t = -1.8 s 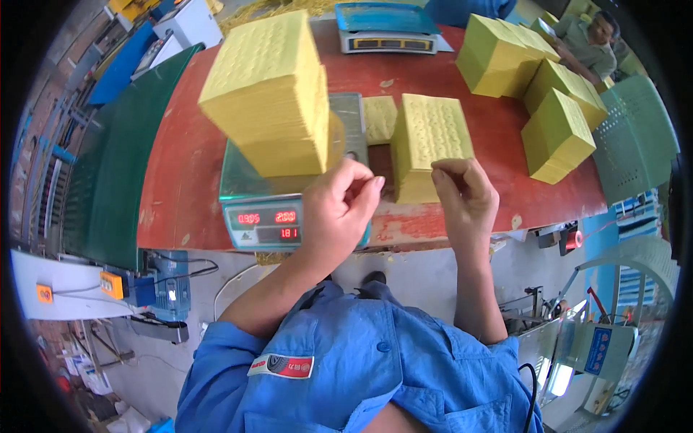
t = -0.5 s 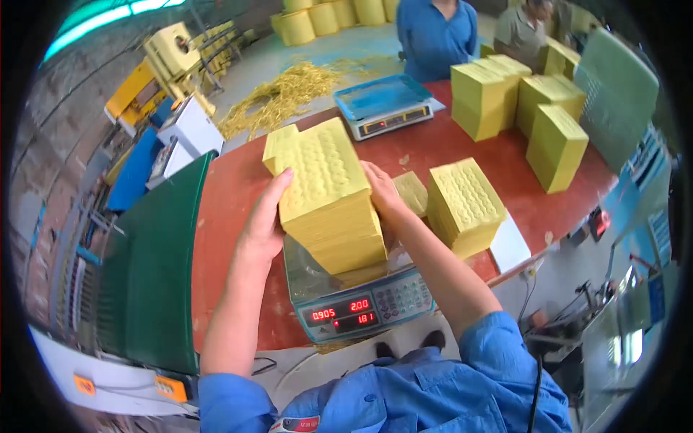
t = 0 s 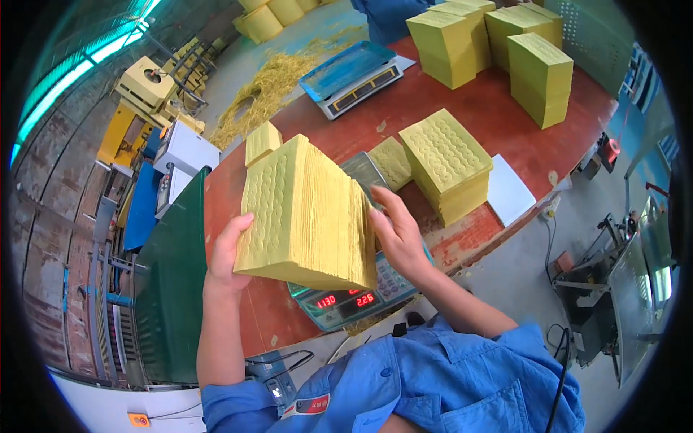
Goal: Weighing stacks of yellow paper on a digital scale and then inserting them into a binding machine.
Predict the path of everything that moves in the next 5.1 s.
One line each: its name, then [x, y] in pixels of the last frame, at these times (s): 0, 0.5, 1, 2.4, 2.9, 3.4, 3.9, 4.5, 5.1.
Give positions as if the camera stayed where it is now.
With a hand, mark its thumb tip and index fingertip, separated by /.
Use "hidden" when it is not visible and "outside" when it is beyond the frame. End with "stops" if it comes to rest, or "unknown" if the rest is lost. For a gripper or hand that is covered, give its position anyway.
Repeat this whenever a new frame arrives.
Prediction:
tall stack of yellow paper: [306, 216] [319, 219] [478, 259] [649, 272] stops
left hand: [244, 214]/[271, 208] [246, 217]/[268, 210] [345, 287]/[381, 237] [656, 264]/[653, 251] [636, 326]/[634, 329] unknown
right hand: [373, 215]/[375, 193] [378, 255]/[369, 260] [506, 267]/[478, 248] [622, 313]/[619, 309] [602, 367]/[601, 362] [609, 396]/[610, 392] [604, 370]/[605, 366] [599, 353]/[604, 348] [568, 405]/[567, 401]

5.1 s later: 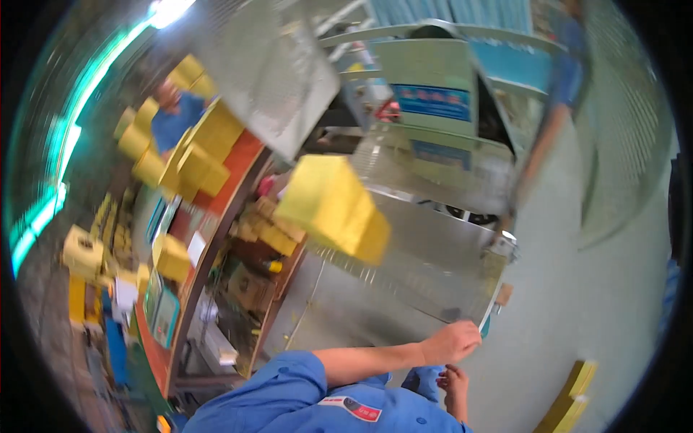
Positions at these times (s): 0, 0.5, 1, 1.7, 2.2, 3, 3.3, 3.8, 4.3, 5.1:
white paper sheet: hidden hidden hidden hidden [209, 241] [207, 243] [204, 244] [200, 242] [204, 248] [194, 253]
left hand: [472, 344]/[473, 342] [256, 329]/[259, 327] [218, 299]/[217, 296] [215, 259]/[203, 247] [215, 252]/[212, 245] [207, 245]/[208, 245] [206, 245]/[206, 243] [202, 240]/[204, 243] [205, 247]/[206, 247] [195, 254]/[183, 249]
right hand: [448, 371]/[445, 367] [299, 318]/[298, 316] [236, 281]/[235, 284] [223, 245]/[224, 248] [221, 241]/[222, 242] [214, 237]/[214, 240] [210, 241]/[208, 242] [209, 242]/[208, 242] [211, 235]/[209, 232] [209, 237]/[213, 237]

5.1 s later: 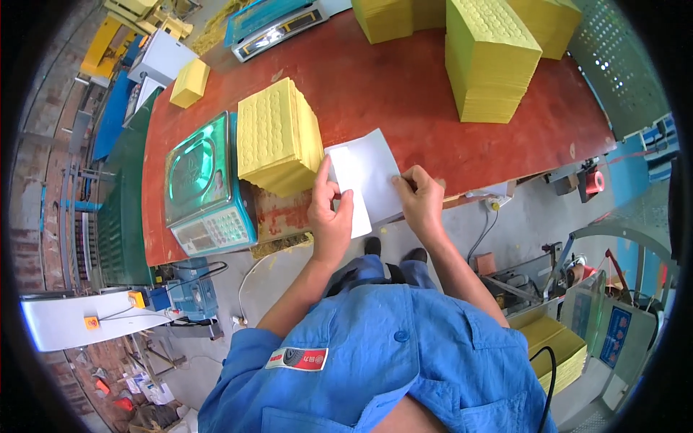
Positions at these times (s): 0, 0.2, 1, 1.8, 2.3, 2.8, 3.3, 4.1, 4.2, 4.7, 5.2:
tall stack of yellow paper: [554, 355] [554, 355] [554, 355] [554, 355] [554, 355] [554, 355] [544, 366] [516, 392] [518, 391] [520, 353] [508, 346]
white paper sheet: [351, 193] [337, 197] [451, 341] [558, 351] [556, 357] [561, 376] [549, 370] [519, 396] [520, 396] [526, 355] [526, 313]
white paper sheet: [374, 175] [370, 177] [456, 330] [484, 399] [511, 386] [520, 378] [535, 344] [474, 362] [474, 360] [493, 393] [490, 383]
left hand: [351, 194]/[329, 161] [333, 197]/[317, 165] [442, 327]/[448, 329] [571, 335]/[583, 328] [570, 338]/[580, 334] [561, 374]/[575, 367] [544, 371]/[564, 363] [521, 395]/[532, 396] [523, 395]/[534, 396] [540, 326]/[545, 321] [531, 316]/[530, 312]
right hand: [397, 179]/[403, 184] [395, 176]/[405, 184] [465, 344]/[473, 338] [481, 411]/[483, 409] [507, 393]/[510, 387] [528, 379]/[531, 375] [538, 345]/[538, 346] [471, 369]/[474, 365] [472, 365]/[475, 361] [492, 396]/[499, 388] [493, 381]/[500, 372]

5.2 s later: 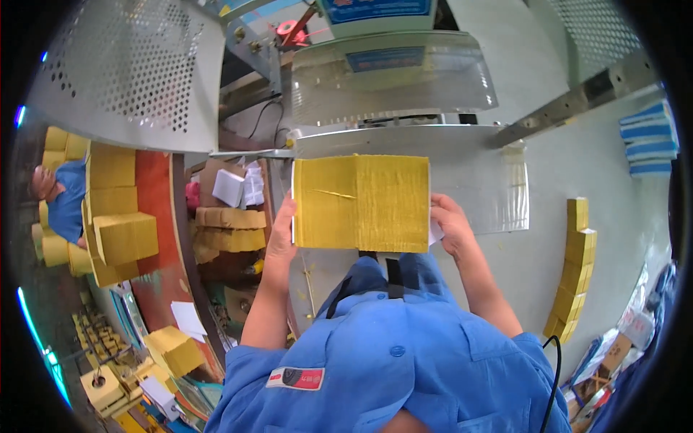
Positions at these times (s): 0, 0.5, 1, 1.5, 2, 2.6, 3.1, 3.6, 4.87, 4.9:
tall stack of yellow paper: [361, 204] [362, 200] [362, 193] [365, 195] [362, 197] [362, 197] [380, 200] [397, 174] [437, 140] [442, 139]
white paper sheet: [292, 200] [292, 184] hidden hidden hidden hidden hidden hidden hidden hidden
white paper sheet: [433, 216] [433, 194] [433, 206] [431, 199] [430, 191] hidden hidden hidden hidden hidden
right hand: [429, 213]/[421, 199] [425, 204]/[425, 186] [443, 199]/[429, 187] [432, 188]/[422, 180] [429, 197]/[428, 188] [430, 183]/[424, 190] [437, 194]/[430, 187] [456, 184]/[457, 179] [476, 141]/[488, 81] [478, 134]/[492, 71]

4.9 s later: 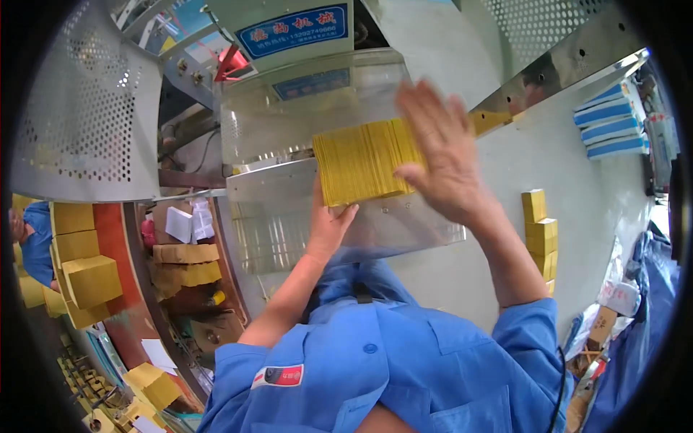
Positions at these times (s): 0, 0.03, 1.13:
tall stack of yellow paper: [370, 161] [375, 160] [383, 170]
right hand: [388, 168]/[398, 106] [387, 162]/[400, 95] [436, 193]/[428, 181]

